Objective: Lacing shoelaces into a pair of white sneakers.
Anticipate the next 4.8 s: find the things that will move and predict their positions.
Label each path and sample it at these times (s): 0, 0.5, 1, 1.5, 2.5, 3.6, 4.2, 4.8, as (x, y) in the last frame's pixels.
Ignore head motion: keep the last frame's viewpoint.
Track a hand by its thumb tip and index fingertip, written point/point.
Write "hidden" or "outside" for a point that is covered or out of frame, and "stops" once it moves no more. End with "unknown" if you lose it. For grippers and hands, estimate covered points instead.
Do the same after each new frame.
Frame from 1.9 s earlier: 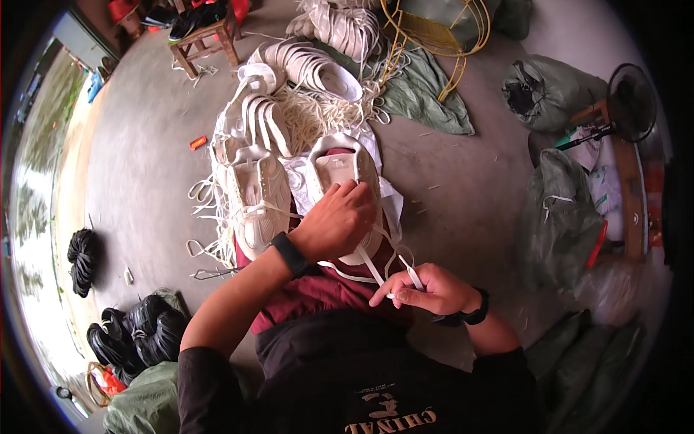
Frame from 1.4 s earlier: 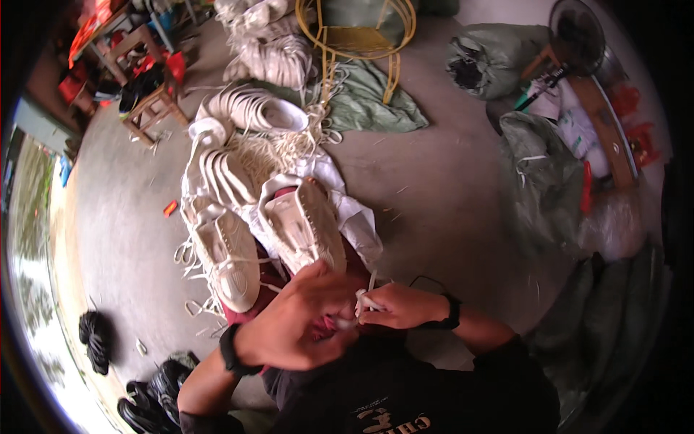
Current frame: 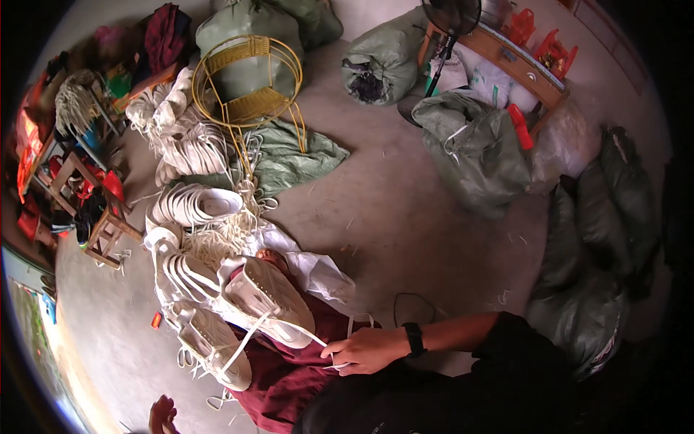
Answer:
white shoelace: (298, 329) (293, 331) (295, 327) (300, 323) (271, 348) (230, 344) (234, 339) (218, 346)
left hand: (175, 405)/(171, 393) (185, 396)/(185, 374) (202, 370)/(211, 345) (200, 362)/(216, 338) (168, 344)/(180, 336) (186, 332)/(194, 325) (231, 343)/(230, 345) (193, 367)/(190, 368)
right hand: (348, 372)/(350, 364) (338, 375)/(338, 367) (343, 371)/(342, 363) (349, 368)/(347, 359) (304, 384)/(295, 375) (258, 408)/(245, 387) (254, 338)/(247, 323) (261, 329)/(263, 324)

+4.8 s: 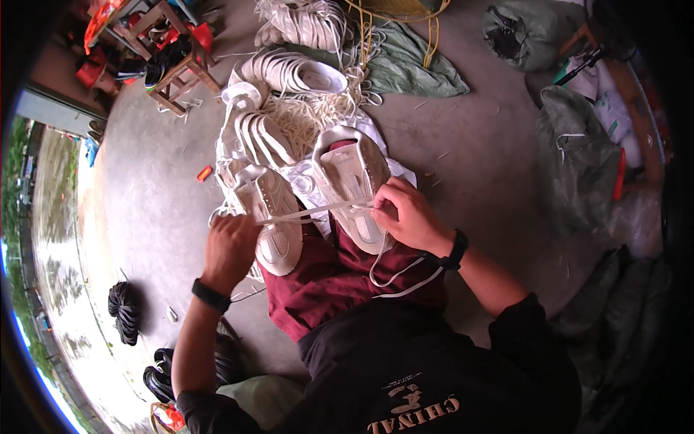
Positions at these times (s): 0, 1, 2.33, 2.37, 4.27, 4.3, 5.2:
white shoelace: (320, 209) (197, 306) (279, 239) (275, 243) (380, 261) (380, 260) (325, 271)
white sneaker: (355, 187) (339, 216) (323, 214) (323, 214) (352, 195) (352, 195) (349, 190)
left hand: (260, 227)/(254, 228) (93, 325)/(94, 326) (76, 286)/(83, 280) (84, 276)/(93, 271) (337, 215)/(333, 213) (337, 216)/(333, 212) (332, 219)/(329, 216)
right hand: (380, 210)/(387, 204) (360, 261)/(364, 254) (336, 242)/(343, 236) (339, 251)/(349, 245) (400, 374)/(399, 364) (401, 374)/(400, 363) (345, 286)/(330, 272)

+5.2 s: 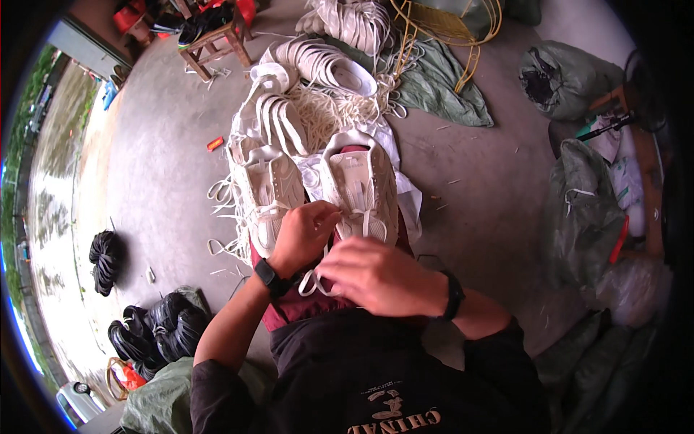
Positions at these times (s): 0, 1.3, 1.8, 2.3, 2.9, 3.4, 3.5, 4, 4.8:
white shoelace: (323, 266) (313, 274) (315, 277) (316, 284) (320, 287) (316, 284) (316, 284) (311, 284) (326, 263)
white sneaker: (361, 192) (347, 204) (348, 208) (347, 214) (349, 216) (347, 210) (347, 210) (343, 211) (333, 207)
left hand: (338, 216)/(336, 213) (335, 219)/(345, 200) (334, 209)/(327, 202) (341, 214)/(340, 199) (338, 222)/(333, 213) (339, 212)/(335, 205) (339, 210)/(335, 204) (341, 194)/(337, 189) (321, 222)/(315, 220)

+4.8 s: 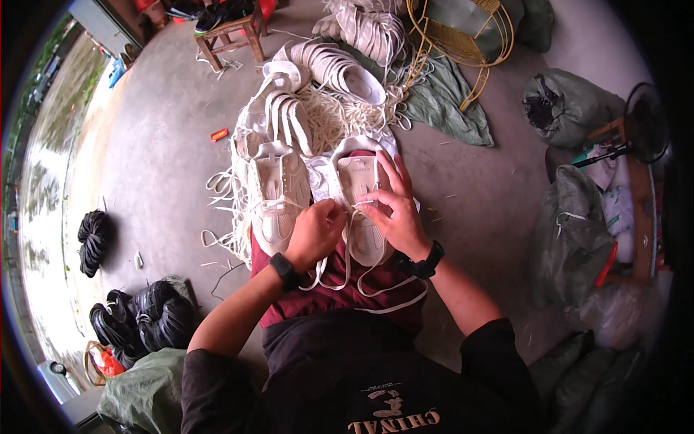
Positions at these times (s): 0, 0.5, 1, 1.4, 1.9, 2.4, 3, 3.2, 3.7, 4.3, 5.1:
white shoelace: (348, 255) (346, 246) (400, 194) (380, 201) (365, 207) (362, 208) (384, 181) (385, 182) (389, 181) stops
left hand: (346, 214)/(339, 213) (347, 213)/(343, 223) (337, 213)/(333, 223) (343, 214)/(342, 224) (340, 224)/(345, 224) (349, 210)/(344, 216) (354, 203)/(347, 219) (353, 199)/(348, 219) (377, 213)/(349, 220) (379, 216)/(356, 221) (379, 217)/(358, 219)
right hand: (366, 206)/(365, 198) (377, 191)/(372, 186) (549, 150)/(543, 146) (501, 156)/(498, 158) (381, 204)/(380, 194) (381, 204)/(392, 202) (439, 143)/(436, 155) (439, 143)/(431, 153) (441, 140)/(432, 150) (449, 139)/(443, 149) (444, 140)/(434, 140)

